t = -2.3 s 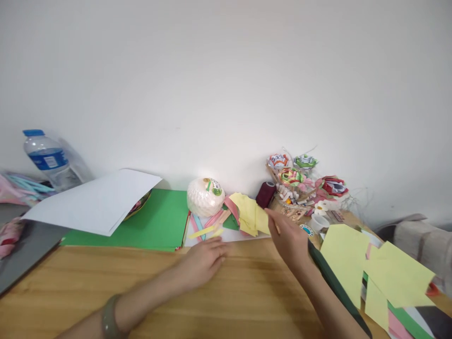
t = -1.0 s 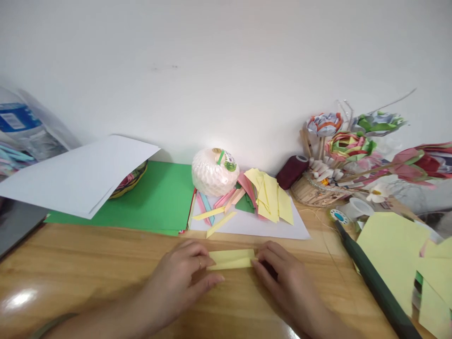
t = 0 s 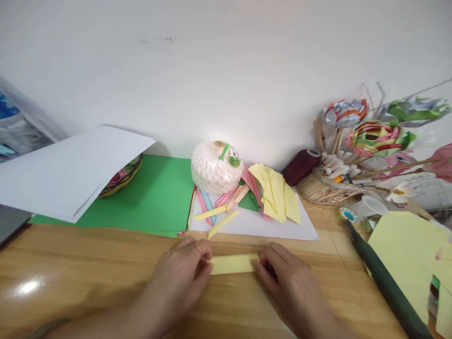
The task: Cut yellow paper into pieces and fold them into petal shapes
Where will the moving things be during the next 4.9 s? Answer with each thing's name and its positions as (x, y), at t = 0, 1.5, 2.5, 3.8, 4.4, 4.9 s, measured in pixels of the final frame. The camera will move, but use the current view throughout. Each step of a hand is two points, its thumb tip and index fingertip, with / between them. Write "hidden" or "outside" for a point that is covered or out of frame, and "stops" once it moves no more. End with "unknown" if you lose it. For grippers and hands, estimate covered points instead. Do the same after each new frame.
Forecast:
small yellow paper rectangle: (234, 264) (233, 261) (234, 259) (232, 270) (247, 246) (248, 248)
left hand: (202, 259)/(206, 266) (205, 285)/(232, 263) (199, 278)/(227, 255) (226, 284)/(223, 263) (233, 246)/(225, 245) (234, 247)/(221, 242)
right hand: (257, 258)/(264, 271) (257, 255)/(264, 269) (257, 258)/(263, 261) (255, 261)/(256, 269) (269, 244)/(265, 246) (272, 255)/(268, 256)

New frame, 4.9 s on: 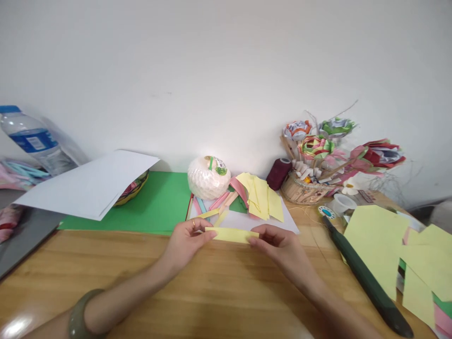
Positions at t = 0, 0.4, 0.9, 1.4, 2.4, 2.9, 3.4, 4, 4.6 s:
small yellow paper rectangle: (232, 235) (233, 241) (237, 244) (238, 247) (239, 248) (239, 250) (235, 247) (232, 259) (229, 260)
left hand: (220, 233)/(212, 234) (218, 240)/(214, 240) (219, 245)/(216, 246) (219, 249)/(214, 251) (218, 251)/(213, 253) (218, 249)/(214, 252) (215, 245)/(216, 245) (217, 250)/(217, 259) (215, 261)/(215, 272)
right hand: (249, 237)/(250, 242) (248, 238)/(251, 250) (255, 240)/(255, 246) (259, 241)/(260, 249) (259, 241)/(262, 249) (262, 245)/(264, 256) (257, 242)/(253, 240) (253, 252)/(249, 259) (243, 273)/(241, 275)

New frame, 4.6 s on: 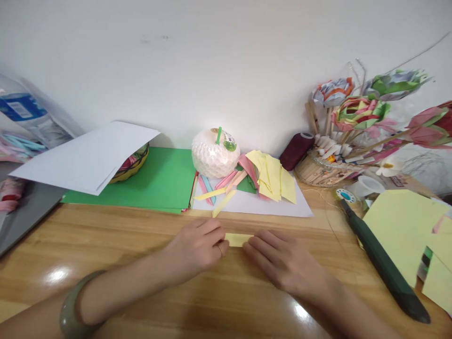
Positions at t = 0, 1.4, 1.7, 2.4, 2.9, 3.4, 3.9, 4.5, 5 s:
small yellow paper rectangle: (237, 240) (232, 239) (229, 238) (228, 239) (236, 239) (241, 231) (232, 242) (236, 244) (239, 248)
left hand: (222, 241)/(221, 251) (208, 238)/(216, 237) unknown
right hand: (253, 255)/(249, 256) (259, 250)/(247, 237) (265, 247)/(254, 237) (253, 254)/(234, 230) (282, 248)/(254, 234) (263, 242)/(261, 243) (244, 261)/(232, 262) (247, 261)/(236, 257) (241, 265)/(239, 270)

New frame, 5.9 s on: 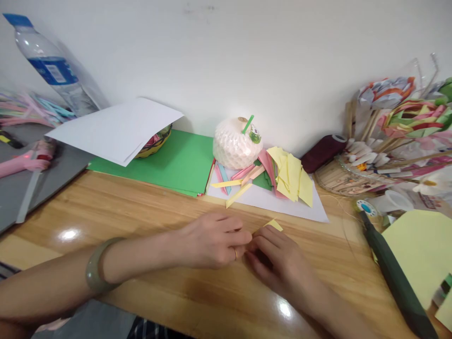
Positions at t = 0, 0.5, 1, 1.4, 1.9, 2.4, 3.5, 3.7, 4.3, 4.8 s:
small yellow paper rectangle: (260, 234) (259, 229) (257, 227) (257, 226) (257, 226) (258, 227) (259, 231) (252, 232) (250, 262) (253, 261)
left hand: (244, 246)/(234, 250) (236, 241)/(232, 242) (238, 241)/(229, 245) (238, 245)/(230, 246) (238, 247)/(230, 248) (239, 248)/(230, 249) (236, 239)/(231, 237) (236, 234)/(233, 233) (244, 234)/(238, 232) (242, 232)/(239, 226)
right hand: (253, 249)/(252, 257) (255, 243)/(256, 254) (255, 238)/(257, 249) (255, 238)/(257, 250) (255, 238)/(259, 250) (256, 238)/(258, 249) (264, 254)/(246, 247) (253, 262)/(240, 251) (252, 237)/(256, 238) (258, 233)/(254, 230)

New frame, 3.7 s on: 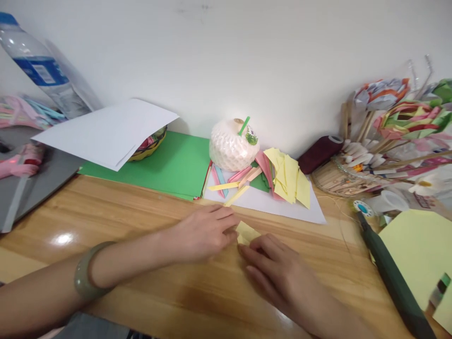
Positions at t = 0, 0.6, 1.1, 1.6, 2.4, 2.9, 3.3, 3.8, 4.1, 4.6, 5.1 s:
small yellow paper rectangle: (249, 236) (248, 267) (251, 266) (251, 267) (250, 268) (251, 268) (248, 262) (251, 237) (252, 235) (252, 233) (250, 231)
left hand: (234, 238)/(230, 237) (241, 238)/(235, 236) (240, 236)/(237, 230) (241, 233)/(235, 230) (240, 232)/(234, 232) (240, 232)/(240, 230) (238, 232)/(240, 229) (244, 260)/(236, 259) (240, 242)/(234, 247) (235, 247)/(227, 254) (235, 250)/(224, 255)
right hand: (251, 267)/(238, 256) (250, 241)/(254, 242) (256, 237)/(252, 233) (256, 248)/(247, 239) (257, 248)/(246, 241) (261, 249)/(246, 236) (284, 265)/(273, 271) (260, 253)/(261, 262) (254, 259)/(248, 251) (253, 249)/(250, 257) (253, 244)/(256, 255)

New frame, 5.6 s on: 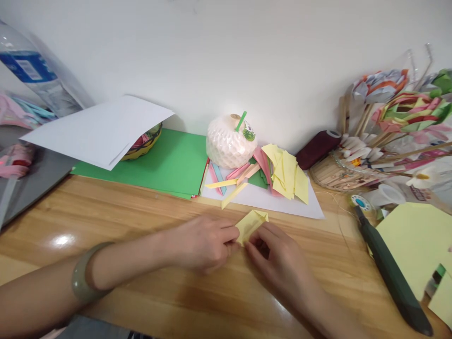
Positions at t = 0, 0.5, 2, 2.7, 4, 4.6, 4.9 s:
small yellow paper rectangle: (249, 228) (249, 230) (252, 265) (252, 267) stops
left hand: (234, 247)/(221, 253) (229, 250)/(222, 253) (234, 245)/(245, 240) (237, 243)/(241, 238) (233, 239)/(247, 232) stops
right hand: (251, 241)/(254, 251) (259, 241)/(255, 248) (265, 234)/(260, 231) (258, 246)/(249, 246) (257, 250)/(250, 248) (275, 247)/(255, 244) (269, 252)/(248, 243)

